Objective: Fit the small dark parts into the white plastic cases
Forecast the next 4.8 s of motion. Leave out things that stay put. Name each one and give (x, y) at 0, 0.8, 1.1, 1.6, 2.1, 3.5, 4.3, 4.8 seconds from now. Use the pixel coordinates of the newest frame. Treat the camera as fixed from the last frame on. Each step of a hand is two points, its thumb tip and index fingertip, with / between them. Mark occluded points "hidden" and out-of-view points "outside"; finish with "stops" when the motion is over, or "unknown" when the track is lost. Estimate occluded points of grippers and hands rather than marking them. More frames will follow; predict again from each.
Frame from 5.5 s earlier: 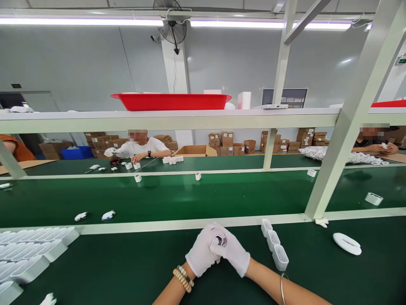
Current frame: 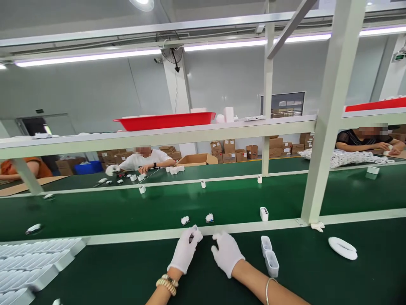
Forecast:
white plastic case: (197, 235) (183, 241) (182, 241) (183, 234) (180, 234) (187, 236) (189, 239) (191, 238)
small dark part with white cap: (209, 218) (217, 223) (220, 225) (218, 240) (218, 242) (218, 245) stops
left hand: (201, 226)/(201, 228) (211, 241)/(210, 225) (211, 243)/(212, 226) (214, 246)/(214, 232) (214, 246)/(214, 232) (215, 250)/(216, 236) stops

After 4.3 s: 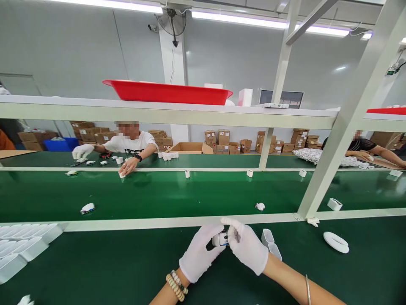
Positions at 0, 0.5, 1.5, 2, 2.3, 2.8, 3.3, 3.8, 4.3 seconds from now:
white plastic case: (220, 240) (223, 239) (247, 231) (266, 204) (306, 207) stops
white plastic case: (268, 237) (268, 237) (268, 237) (268, 237) (270, 238) (234, 220) (240, 233) (249, 239) (254, 246)
small dark part with white cap: (224, 239) (224, 239) (221, 236) (243, 205) hidden hidden hidden hidden hidden
small dark part with white cap: (260, 206) (260, 206) (284, 205) (290, 205) (286, 205) (266, 209) (272, 233) (285, 244) (285, 249)
left hand: (220, 244)/(224, 229) (219, 244)/(223, 229) (222, 241)/(220, 221) (246, 212)/(246, 203) (266, 245)/(269, 249) (234, 220)/(233, 230) (232, 238)/(242, 219) (230, 237)/(242, 226) (229, 241)/(245, 235)
right hand: (232, 241)/(222, 220) (230, 232)/(222, 218) (265, 200)/(267, 194) (274, 197)/(276, 194) unknown

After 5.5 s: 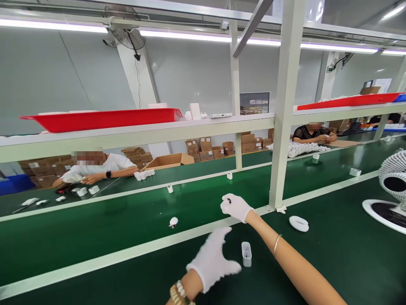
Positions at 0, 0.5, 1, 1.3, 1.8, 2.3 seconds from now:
white plastic case: (246, 254) (223, 250) (158, 246) (169, 254) stops
small dark part with white cap: (173, 222) (173, 222) (177, 224) (180, 227) (173, 252) (170, 254)
left hand: (236, 262)/(228, 226) (228, 265)/(226, 247) (156, 257)/(167, 232) (155, 268)/(176, 241) (160, 267)/(179, 243) (159, 267)/(183, 245)

